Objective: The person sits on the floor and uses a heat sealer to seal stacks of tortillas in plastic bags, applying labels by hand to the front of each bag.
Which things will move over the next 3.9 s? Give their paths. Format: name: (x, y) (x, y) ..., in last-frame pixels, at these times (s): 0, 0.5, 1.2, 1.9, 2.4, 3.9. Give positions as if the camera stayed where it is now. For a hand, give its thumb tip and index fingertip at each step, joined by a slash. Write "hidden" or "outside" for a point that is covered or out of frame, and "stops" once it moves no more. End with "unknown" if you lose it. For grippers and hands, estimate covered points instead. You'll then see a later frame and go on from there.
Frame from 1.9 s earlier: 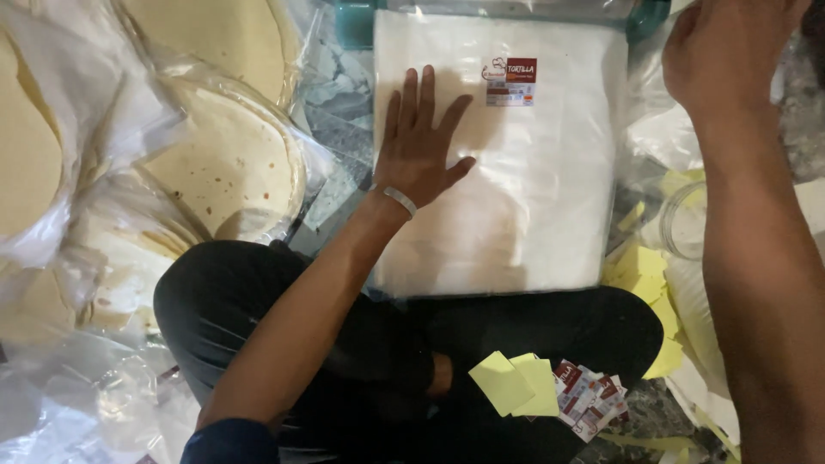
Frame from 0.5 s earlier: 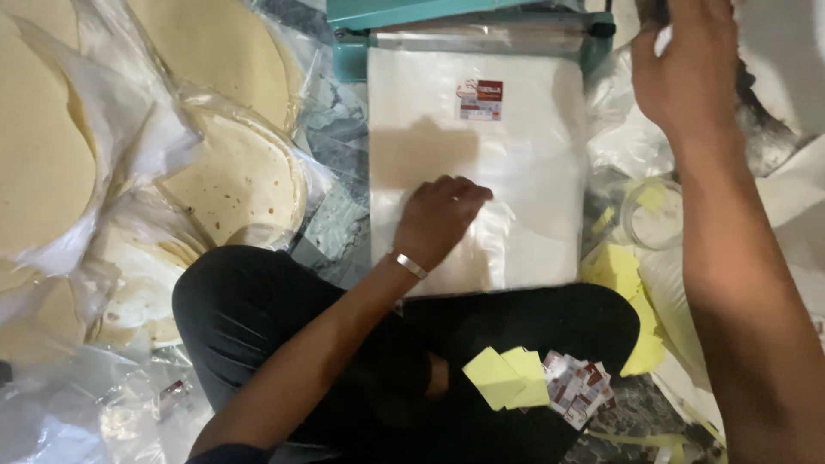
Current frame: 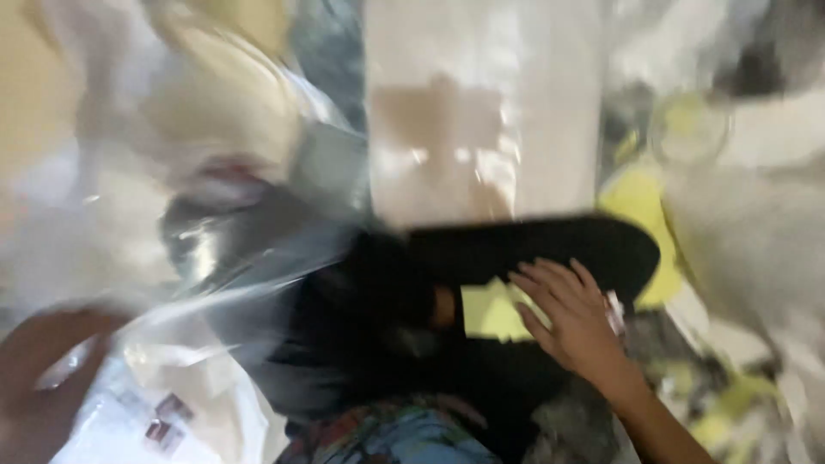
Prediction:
clear plastic bag: (200, 277) (147, 439) stops
red and white tortilla label: hidden (568, 296) (509, 296) (481, 287) (482, 288) (483, 239)
left hand: (119, 344)/(129, 311) (136, 427)/(131, 406) (515, 338)/(519, 328) (505, 335)/(498, 315) (508, 340)/(504, 320) (473, 279)/(472, 270)
right hand: (523, 307)/(515, 277) (482, 337)/(476, 294) (546, 331)/(545, 320) (522, 330)/(514, 316) (512, 331)/(509, 319) (652, 290)/(662, 279)

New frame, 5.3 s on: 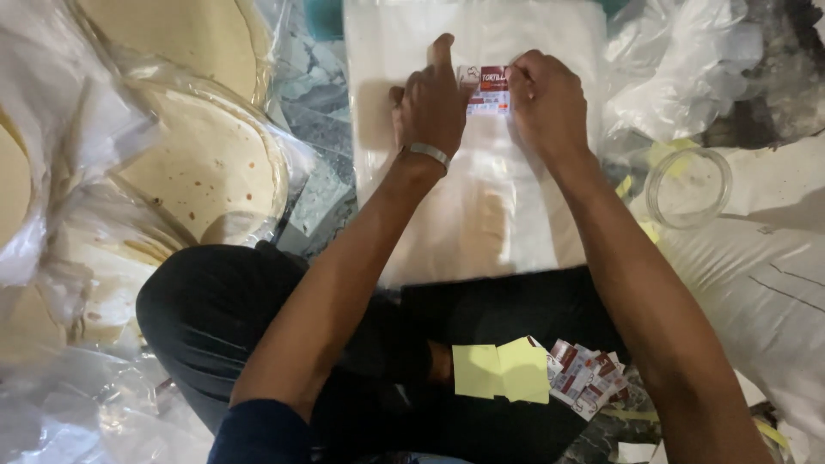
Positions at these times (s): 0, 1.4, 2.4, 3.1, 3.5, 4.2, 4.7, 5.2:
clear plastic bag: (477, 144) (462, 127) (469, 129) (470, 139) (470, 139) (468, 162) (284, 373) outside
red and white tortilla label: (486, 90) (476, 68) (467, 48) (469, 59) (469, 59) (469, 72) (289, 317) (186, 456)
left hand: (471, 90)/(446, 40) (362, 16)/outside (435, 119)/(417, 59) (432, 119)/(417, 65) (483, 248)/(493, 212) (451, 226)/(459, 213) unknown
right hand: (510, 71)/(514, 73) (537, 69)/(583, 22) (479, 93)/(515, 32) (625, 5)/outside (630, 23)/outside (634, 28)/outside (495, 400)/(485, 364) (500, 439)/(508, 408)

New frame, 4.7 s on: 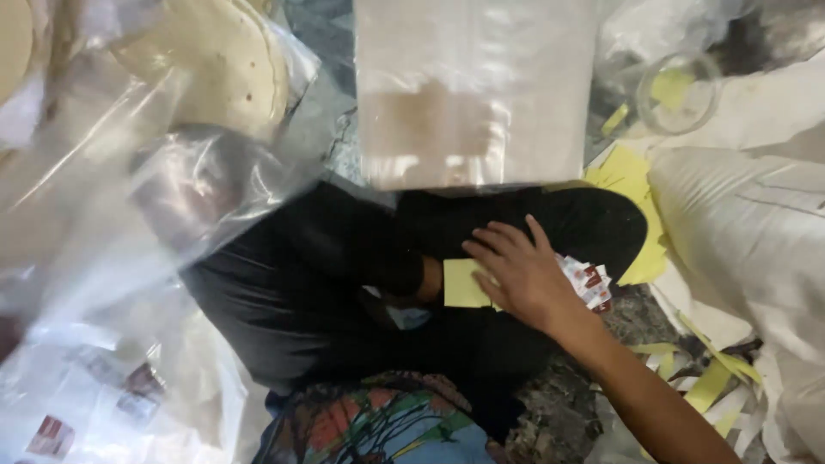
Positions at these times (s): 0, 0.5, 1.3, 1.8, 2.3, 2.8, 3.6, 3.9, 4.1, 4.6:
clear plastic bag: (304, 131) (88, 255) stops
red and white tortilla label: (279, 221) (179, 378) stops
red and white tortilla label: hidden (560, 275) (516, 265) (447, 243) (411, 225) (476, 218) (510, 266) (518, 245) (545, 254) (521, 246)
right hand: (480, 278)/(470, 243) (485, 322)/(493, 296) (558, 294)/(557, 289) (463, 285)/(454, 276) (426, 257)/(420, 254) (488, 259)/(489, 254) (596, 265)/(597, 261) (722, 279)/(723, 276) (582, 292)/(605, 260) (691, 241)/(711, 233)

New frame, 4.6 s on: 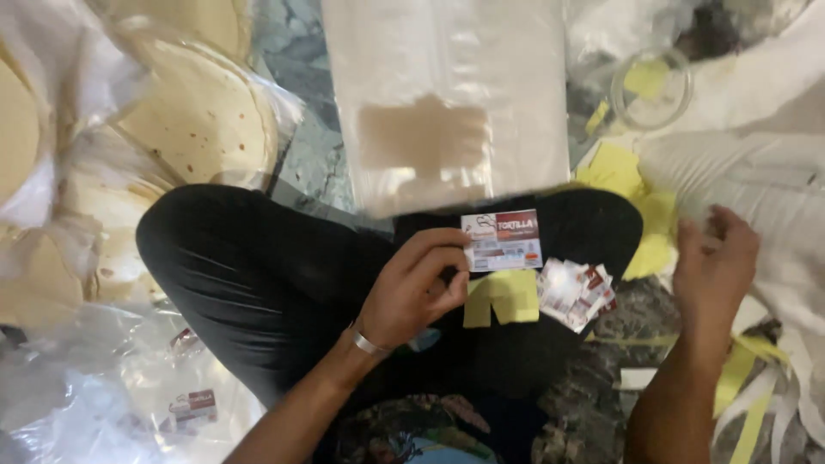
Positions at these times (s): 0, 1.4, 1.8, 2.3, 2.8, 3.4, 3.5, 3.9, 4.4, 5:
clear plastic bag: (449, 90) (449, 90) (449, 90) (436, 68) (440, 63) (434, 59) (438, 60) (436, 44) (430, 36) (430, 36)
red and white tortilla label: (500, 241) outside outside outside outside outside outside outside stops
left hand: (465, 272)/(462, 260) (417, 27)/(414, 6) (405, 20)/outside outside (418, 33)/outside (411, 56)/outside (410, 56)/outside (409, 46)/outside stops
right hand: (677, 222)/(698, 212) outside (459, 15)/outside outside (441, 52)/outside outside outside outside outside outside

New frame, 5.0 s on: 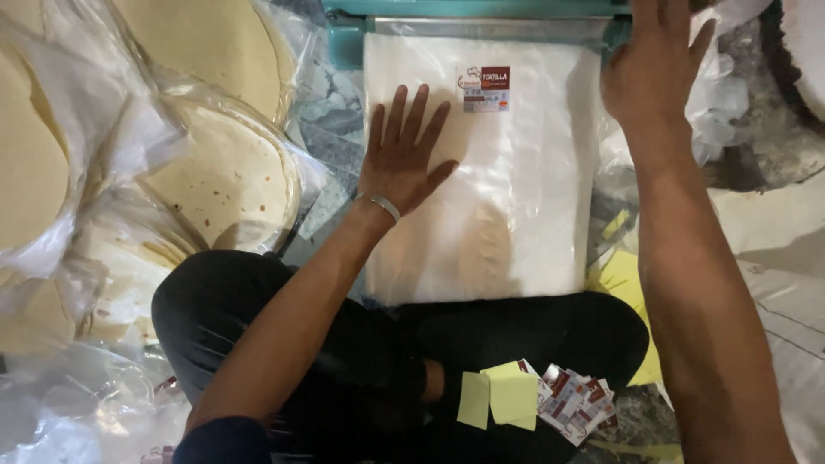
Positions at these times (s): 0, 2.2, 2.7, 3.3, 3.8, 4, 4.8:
teal heat sealer arm: (477, 6) hidden hidden hidden (371, 22) stops
clear plastic bag: (481, 161) (125, 456) (135, 416) stops
red and white tortilla label: (485, 89) outside outside stops
red and white tortilla label: hidden (496, 434) (532, 437) (545, 441) (539, 425) (541, 424) (535, 420)
left hand: (454, 166)/(444, 105) outside outside/(556, 462) outside outside outside outside/(552, 453)
right hand: (632, 52)/outside (512, 461)/(511, 449) outside/(554, 453) outside/(565, 451) (557, 437)/(559, 437) (560, 435)/(556, 432) (568, 457)/(564, 450)

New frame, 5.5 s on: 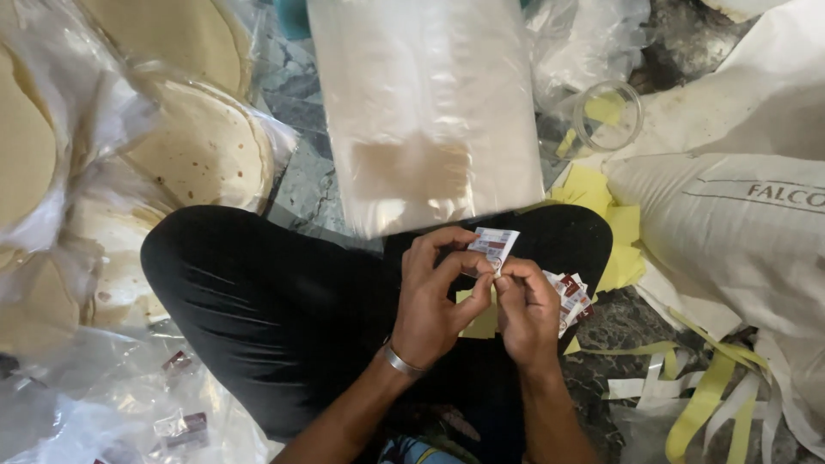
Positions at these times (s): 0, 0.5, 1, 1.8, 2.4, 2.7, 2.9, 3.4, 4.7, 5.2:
red and white tortilla label: (491, 249) (457, 241) (453, 248) (406, 32) (413, 39) (403, 37) (407, 41) (405, 50) (407, 13) (405, 7)
yellow label backing paper: hidden (655, 237) (615, 218) (615, 218) (615, 218) (615, 218) (615, 218) (615, 218) hidden hidden
left hand: (488, 282)/(482, 264) (431, 271)/(430, 260) (401, 273)/(417, 246) (380, 49)/(376, 18) (394, 59)/(388, 23) (388, 61)/(377, 18) (387, 63)/(380, 15) (348, 50)/outside (372, 64)/(349, 11) (372, 62)/(349, 8)
right hand: (503, 280)/(498, 275) (668, 247)/(664, 248) (486, 238)/(478, 242) (429, 47)/(428, 58) (427, 49)/(432, 55) (424, 57)/(424, 19) (425, 64)/(421, 22) (457, 41)/(472, 17) outside outside

